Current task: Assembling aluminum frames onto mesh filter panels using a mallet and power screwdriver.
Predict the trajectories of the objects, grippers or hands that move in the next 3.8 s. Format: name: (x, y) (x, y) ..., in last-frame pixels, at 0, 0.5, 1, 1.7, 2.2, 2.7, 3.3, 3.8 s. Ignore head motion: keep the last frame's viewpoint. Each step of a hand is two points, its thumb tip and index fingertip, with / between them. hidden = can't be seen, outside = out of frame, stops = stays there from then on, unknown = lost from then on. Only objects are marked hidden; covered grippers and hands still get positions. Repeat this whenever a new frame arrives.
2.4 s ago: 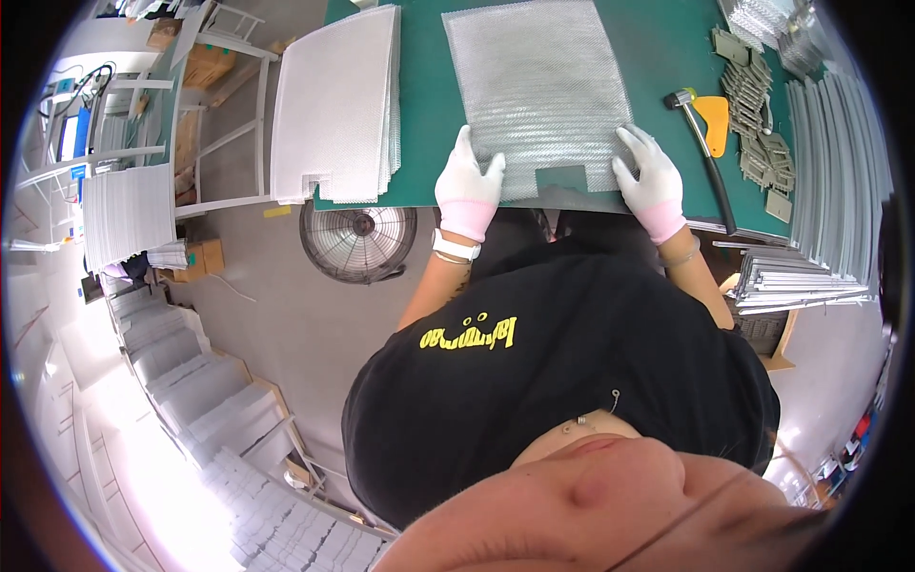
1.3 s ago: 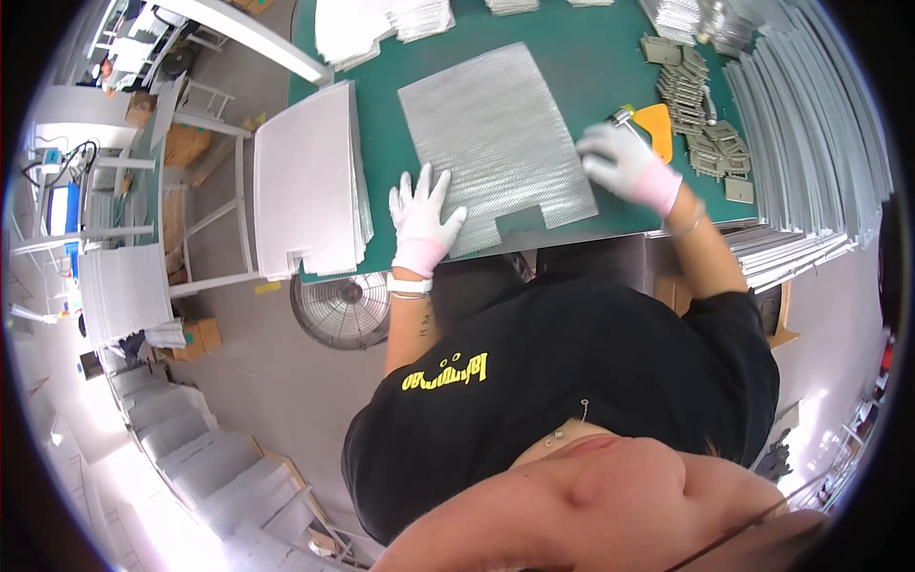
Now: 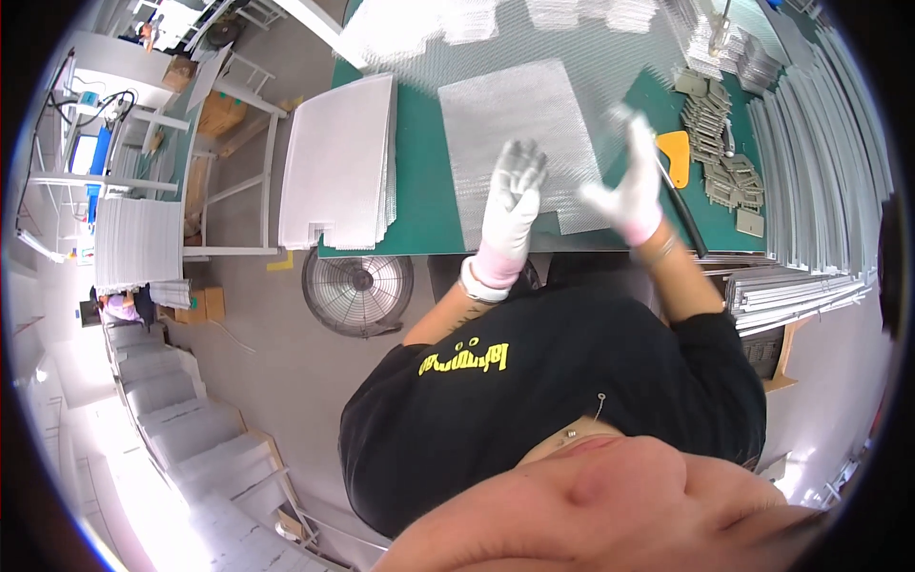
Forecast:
notched metal mesh filter panel: (522, 143) (522, 143) (521, 152) (525, 152) (534, 174) (529, 175) stops
thin notched mesh sheet: (500, 71) (515, 129) (522, 152) hidden hidden hidden hidden hidden
grey plastic latch: (691, 82) (691, 82) (691, 82) (691, 82) (685, 77) (552, 286) (550, 270) (545, 267)
left hand: (527, 183)/(517, 146) (487, 197)/(437, 162) (507, 206)/(466, 168) (503, 203)/(475, 157) (529, 265)/(523, 225) (510, 258)/(522, 260) (514, 258)/(532, 261) (535, 262)/(548, 268)
right hand: (583, 177)/(624, 109) (602, 195)/(613, 140) (591, 199)/(600, 166) (631, 135)/(629, 119) (687, 77)/(681, 64) (558, 287)/(549, 284) (555, 268)/(548, 273) (563, 261)/(559, 272)

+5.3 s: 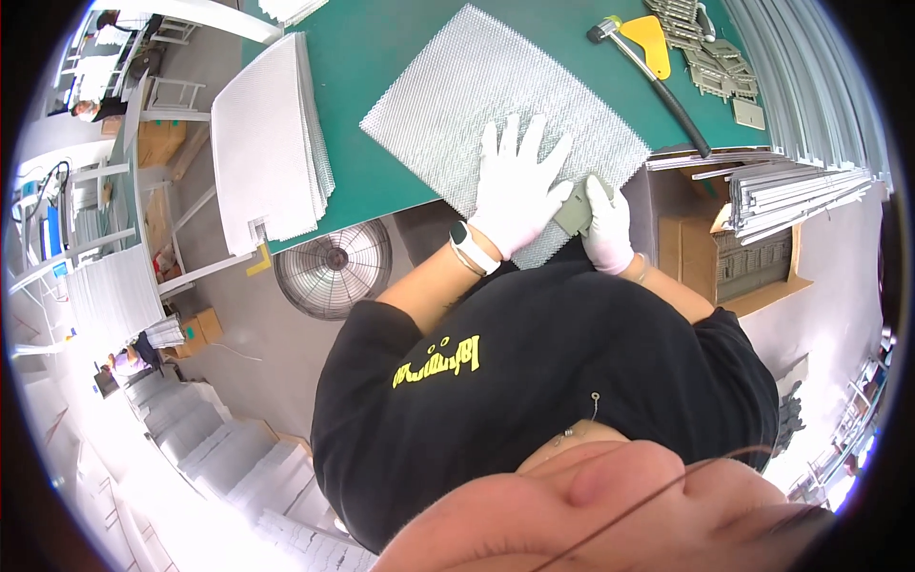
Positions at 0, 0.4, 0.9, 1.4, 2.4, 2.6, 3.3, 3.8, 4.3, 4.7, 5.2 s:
notched metal mesh filter panel: (500, 126) (499, 102) (488, 73) (479, 73) (479, 73) (488, 93) (447, 33) (469, 35) (462, 27) (454, 16) (306, 35)
grey plastic latch: (579, 209) (542, 175) (526, 145) (511, 145) (511, 145) (496, 180) (465, 88) (488, 94) (490, 102) (499, 115) (419, 175)
aluminum frame strip: hidden hidden (701, 167) (602, 171) (611, 146) (603, 132) (584, 126) (613, 156) (620, 176) (642, 201) (525, 285)
left hand: (568, 184)/(569, 137) (524, 150)/(531, 98) (517, 159)/(523, 137) (403, 216)/(453, 184) (520, 192)/(515, 167) (556, 172)/(576, 158) (542, 65)/(552, 58) (541, 132)/(552, 111) (409, 139)/(395, 95) (377, 165)/(329, 128) (282, 253)/(259, 236)
right hand: (591, 180)/(577, 181) (563, 189)/(565, 189) (666, 166)/(666, 168) (715, 178)/(695, 161) (604, 51)/(589, 57) (598, 146)/(588, 116) (585, 140)/(577, 102) (555, 67)/(551, 65) (574, 84)/(578, 79) (604, 95)/(587, 61) (585, 99)/(567, 35)

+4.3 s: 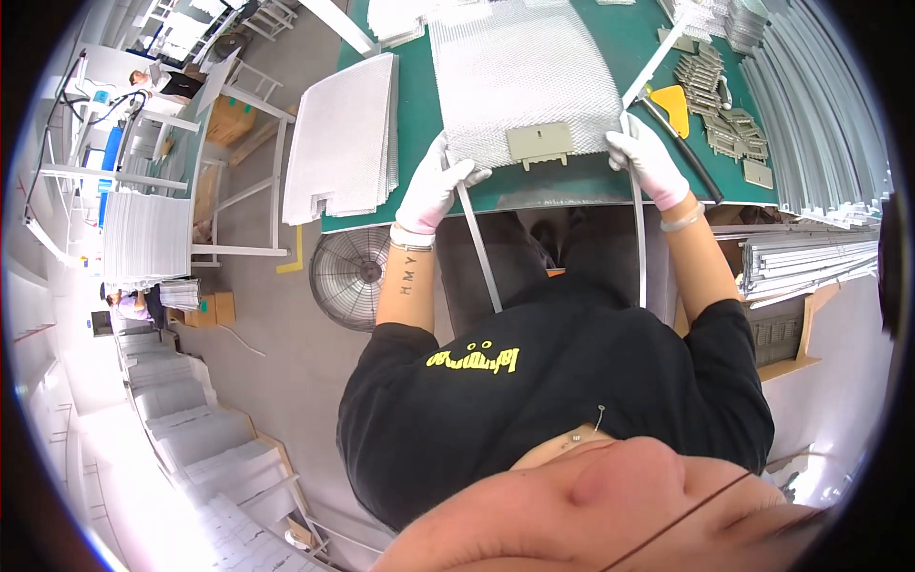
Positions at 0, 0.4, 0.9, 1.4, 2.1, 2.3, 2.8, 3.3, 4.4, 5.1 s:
notched metal mesh filter panel: (526, 79) (522, 66) (419, 48) outside outside (500, 14) (501, 33) (528, 75) (565, 254) (560, 246)
grey plastic latch: (539, 142) (545, 146) (480, 164) (521, 52) (526, 66) (533, 105) (531, 104) (540, 154) (536, 156) (553, 150)
aluminum frame strip: (638, 214) (651, 224) (547, 260) (532, 152) (534, 149) (540, 155) (531, 146) (539, 159) (536, 145) (574, 140)
left hand: (470, 155)/(465, 122) (444, 163)/(411, 128) (351, 205)/(336, 186) (370, 83)/(361, 65) (414, 91)/(408, 105) (453, 110)/(450, 106) (408, 68)/(384, 98) (466, 131)/(447, 109) (495, 215)/(514, 180) (551, 190)/(566, 167)
right hand: (607, 134)/(611, 131) (626, 137)/(617, 113) (604, 121)/(596, 78) (635, 30)/(648, 36) (629, 55)/(632, 42) (619, 91)/(615, 72) (633, 25)/(665, 54) (614, 106)/(613, 81) (715, 303)/(721, 268) (700, 310)/(706, 283)

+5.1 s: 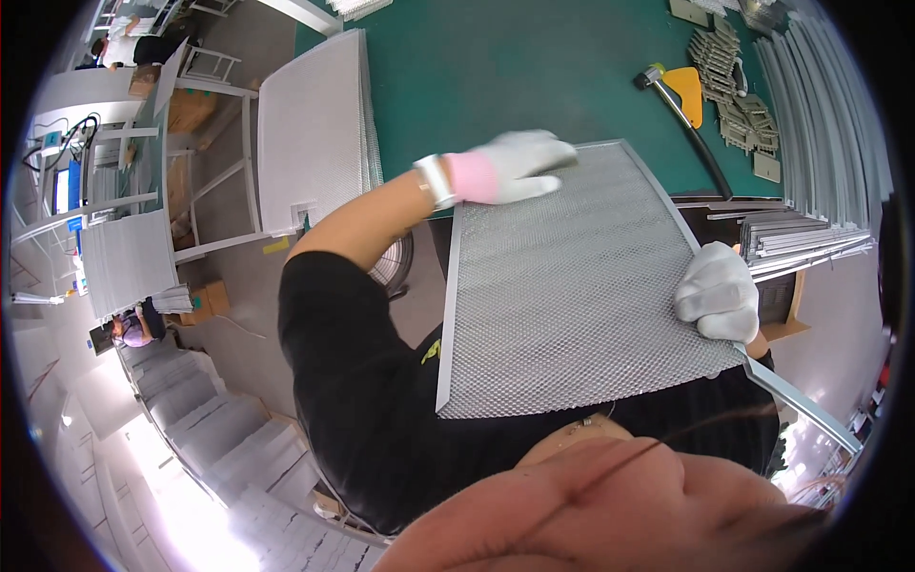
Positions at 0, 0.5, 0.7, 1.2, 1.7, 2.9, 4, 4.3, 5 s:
notched metal mesh filter panel: (575, 286) (586, 268) (564, 131) (571, 245) (572, 277) (548, 93) (506, 121) (503, 112) (515, 111)
grey plastic latch: (563, 159) (575, 153) (567, 151) (541, 148) (543, 160) (535, 143) (527, 173) (526, 177) (538, 170)
aluminum frame strip: (586, 144) (597, 144) (585, 150) (544, 142) (543, 146) (543, 147) (528, 179) (526, 185) (538, 178)
left hand: (554, 183)/(567, 152) (540, 152)/(561, 112) (368, 217)/(373, 145) (422, 314)/(446, 295) (484, 204)/(498, 172) (393, 122)/(383, 91) (378, 110)/(262, 115) (348, 84)/(288, 97) (336, 94)/(279, 84)
right hand: (704, 342)/(713, 317) (769, 343)/(744, 274) (742, 102)/(721, 77) (729, 270)/(742, 259) (708, 337)/(726, 307) (743, 64)/(809, 37) (620, 51)/(528, 21) (606, 34)/(529, 45) (587, 23)/(480, 0)

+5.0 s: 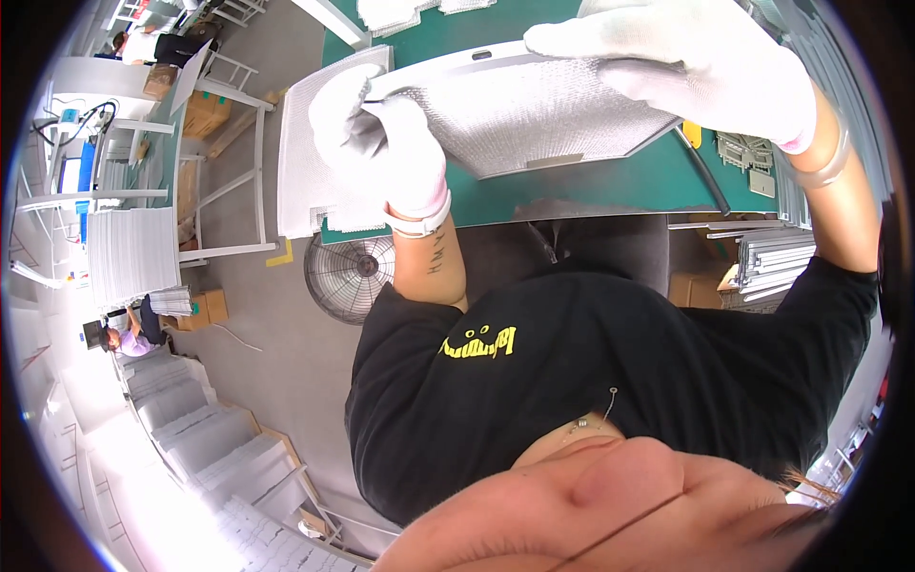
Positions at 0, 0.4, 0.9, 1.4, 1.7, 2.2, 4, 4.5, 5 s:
notched metal mesh filter panel: (536, 112) (535, 101) (475, 86) (495, 83) (492, 83) (488, 85) (493, 85) (502, 87) (495, 86)
grey plastic latch: (555, 160) (548, 162) (478, 117) (414, 82) stops
aluminum frame strip: (555, 167) (549, 169) (463, 57) (496, 41) (496, 41) (490, 44) (491, 38) (501, 39) (494, 41)
black-handled mallet: (701, 167) (701, 167) (717, 140) (790, 148) (860, 183) (782, 140) (701, 165) stops
left hand: (377, 94)/(330, 78) (359, 91)/(323, 77) (644, 104)/(681, 80) (667, 123)/(645, 71) (662, 119)/(655, 57) (656, 119)/(649, 57) (681, 97)/(651, 96) (683, 108)/(653, 106) (677, 102)/(670, 89)
right hand: (593, 41)/(519, 18) (714, 88)/(729, 50) (714, 168)/(708, 146) (787, 209)/(788, 158) (816, 218)/(835, 167) (791, 198)/(795, 144) unknown

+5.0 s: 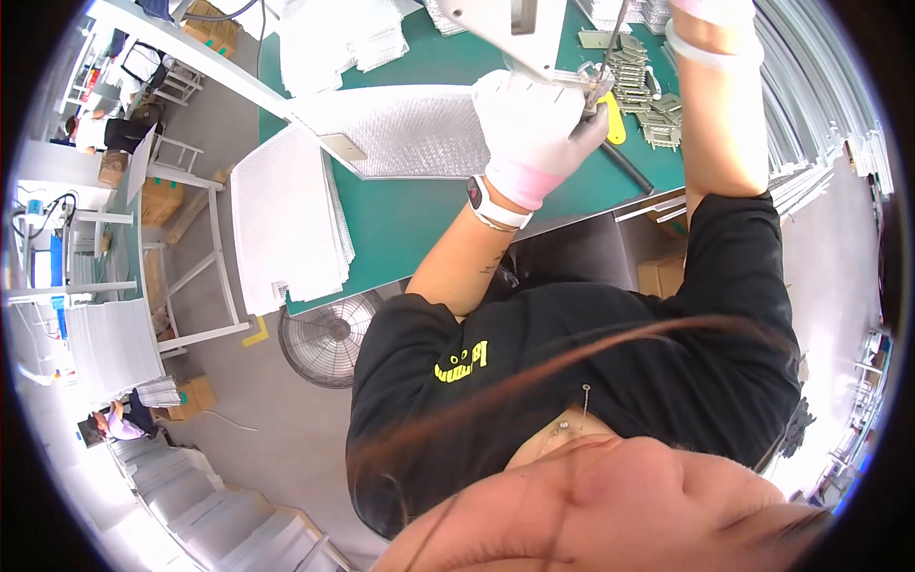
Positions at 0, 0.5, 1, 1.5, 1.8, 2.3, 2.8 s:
notched metal mesh filter panel: (422, 133) (391, 163) (399, 153) (453, 208) (437, 223) (531, 251) (567, 265)
grey plastic latch: (343, 147) (345, 143) (354, 151) (362, 158) (373, 184) (521, 206) hidden
aluminum frame strip: (415, 90) (383, 175) (433, 165) (478, 159) (437, 223) (537, 188) (553, 241)
power screwdriver with screw feeder: hidden (531, 43) (580, 55) (601, 51) (550, 64) (563, 77) (534, 124)
left hand: (595, 107)/(586, 97) (581, 117)/(577, 112) (622, 131)/(611, 122) (531, 288)/(510, 286) (462, 329)/(463, 309) (506, 205)/(489, 197) (528, 252)/(509, 243)

